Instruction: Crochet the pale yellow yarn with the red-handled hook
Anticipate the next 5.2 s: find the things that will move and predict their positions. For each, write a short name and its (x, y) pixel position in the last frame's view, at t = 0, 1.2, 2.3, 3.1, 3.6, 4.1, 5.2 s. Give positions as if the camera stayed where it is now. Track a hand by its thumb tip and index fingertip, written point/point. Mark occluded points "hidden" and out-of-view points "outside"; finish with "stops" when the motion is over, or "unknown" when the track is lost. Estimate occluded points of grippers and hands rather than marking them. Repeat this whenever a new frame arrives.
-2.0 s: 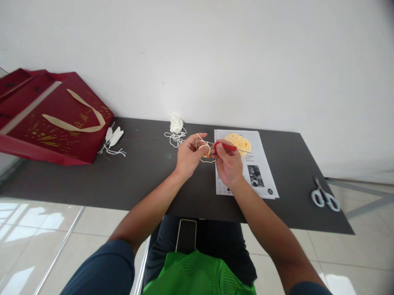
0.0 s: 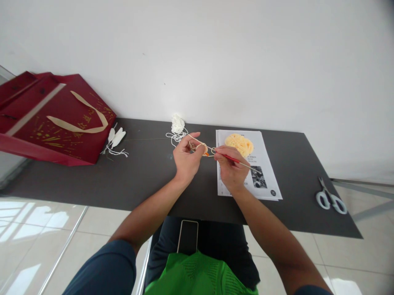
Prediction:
red-handled crochet hook: (229, 158) (226, 163) (229, 148) (231, 151) (237, 150) (235, 155) (225, 159)
right hand: (216, 155)/(217, 151) (212, 158)/(211, 154) (221, 144)/(220, 144) (219, 148)/(220, 146) (223, 148)/(227, 148) (220, 151)/(221, 151) (212, 156)/(213, 152)

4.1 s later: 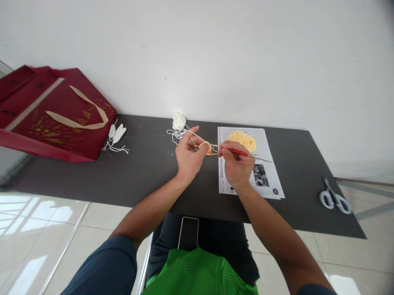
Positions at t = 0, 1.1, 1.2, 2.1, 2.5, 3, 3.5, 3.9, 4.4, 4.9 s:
red-handled crochet hook: (238, 152) (228, 157) (230, 155) (232, 157) (242, 146) (243, 146) (232, 144) (230, 145) (230, 147) (226, 154)
left hand: (208, 143)/(199, 128) (209, 141)/(202, 127) (209, 141)/(202, 127) (211, 146)/(204, 130) (208, 147)/(207, 129) (208, 151)/(210, 134) (214, 148)/(211, 143) (212, 146)/(208, 133) (211, 143)/(206, 128) (210, 141)/(207, 131)
right hand: (222, 148)/(224, 148) (214, 153)/(215, 149) (215, 151)/(217, 147) (219, 153)/(218, 152) (224, 146)/(227, 145) (225, 147)/(231, 146) (225, 142)/(224, 143) (221, 143)/(221, 144) (219, 145)/(220, 143) (215, 150)/(215, 145)

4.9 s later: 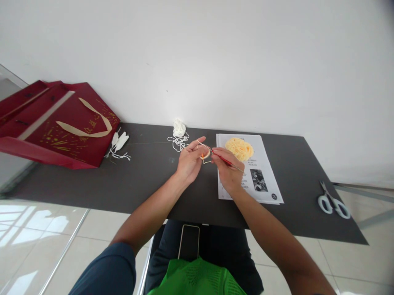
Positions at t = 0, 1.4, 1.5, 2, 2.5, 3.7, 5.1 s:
red-handled crochet hook: (224, 160) (236, 150) (235, 150) (228, 150) (226, 151) (235, 155) (225, 156)
small pale yellow crochet piece with orange marker: (205, 152) (200, 157) (198, 157) (204, 155) (209, 156) (208, 156) (206, 152)
left hand: (208, 148)/(205, 138) (204, 157)/(209, 145) (204, 158)/(210, 147) (210, 152)/(209, 145) (209, 152)/(205, 135) (207, 150)/(202, 136) (207, 149)/(204, 136)
right hand: (214, 156)/(213, 151) (223, 151)/(227, 151) (224, 151)/(227, 151) (223, 147)/(223, 148) (219, 149)/(220, 150) (222, 153)/(226, 152) (215, 154)/(217, 151)

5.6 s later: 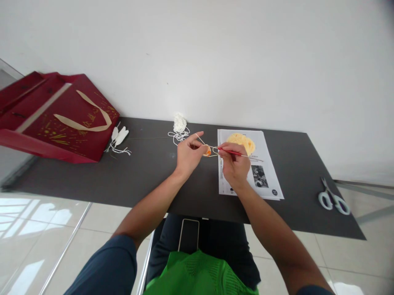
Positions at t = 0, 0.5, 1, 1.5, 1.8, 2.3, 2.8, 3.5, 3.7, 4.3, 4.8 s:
red-handled crochet hook: (233, 152) (237, 149) (235, 145) (228, 146) (228, 146) (224, 161) (233, 146) (238, 148) (237, 147) (235, 146) (228, 146)
small pale yellow crochet piece with orange marker: (207, 151) (205, 152) (204, 150) (206, 150) (207, 151) (205, 147) (207, 150) (203, 151) (201, 152) (197, 153) (206, 151)
left hand: (208, 147)/(204, 132) (207, 149)/(207, 135) (208, 148)/(208, 140) (209, 145)/(208, 142) (210, 146)/(206, 129) (209, 142)/(206, 132) (212, 147)/(209, 133) (207, 148)/(207, 136) (206, 150)/(208, 140) (202, 152)/(208, 146) (211, 147)/(210, 138)
right hand: (221, 150)/(224, 149) (225, 147)/(229, 147) (226, 144)/(230, 145) (222, 143)/(223, 145) (221, 145)/(223, 144) (213, 155)/(212, 150) (223, 145)/(226, 144) (226, 147)/(230, 146) (225, 146)/(230, 146) (227, 146)/(230, 146) (222, 144)/(222, 145)

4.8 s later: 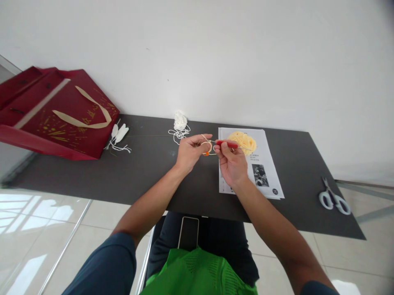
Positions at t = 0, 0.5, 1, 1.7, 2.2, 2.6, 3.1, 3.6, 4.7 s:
red-handled crochet hook: (228, 144) (229, 145) (237, 148) (236, 153) (229, 159) (224, 160) (232, 148) (238, 150) (231, 143)
left hand: (212, 145)/(211, 136) (210, 146)/(208, 131) (210, 145)/(207, 132) (207, 145)/(206, 133) (205, 141)/(201, 132) (208, 141)/(203, 130) (211, 144)/(207, 131) (207, 147)/(210, 137) (210, 141)/(208, 136)
right hand: (222, 142)/(223, 143) (222, 143)/(224, 144) (226, 145)/(231, 146) (223, 150)/(227, 149) (218, 155)/(217, 152) (214, 154)/(212, 150) (221, 147)/(223, 144) (225, 147)/(228, 147) (225, 141)/(226, 142)

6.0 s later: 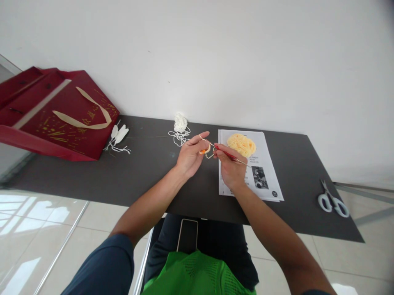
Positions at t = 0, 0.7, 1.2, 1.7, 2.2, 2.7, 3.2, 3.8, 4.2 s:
red-handled crochet hook: (227, 154) (238, 147) (238, 149) (236, 147) (228, 147) (227, 148) (236, 150) (238, 152) (233, 156)
small pale yellow crochet piece with orange marker: (205, 149) (205, 151) (201, 152) (198, 153) (209, 153) stops
left hand: (210, 143)/(209, 134) (210, 147)/(209, 134) (207, 151)/(211, 143) (205, 151)/(209, 148) (216, 149)/(215, 140) (210, 149)/(211, 138) (208, 149)/(210, 138) (208, 148)/(209, 138) (205, 146)/(207, 138)
right hand: (217, 151)/(218, 147) (227, 146)/(233, 146) (227, 148)/(233, 146) (228, 148)/(232, 147) (223, 145)/(224, 146) (221, 146)/(224, 146) (225, 148)/(231, 148) (224, 149)/(231, 149) (220, 153)/(224, 151)

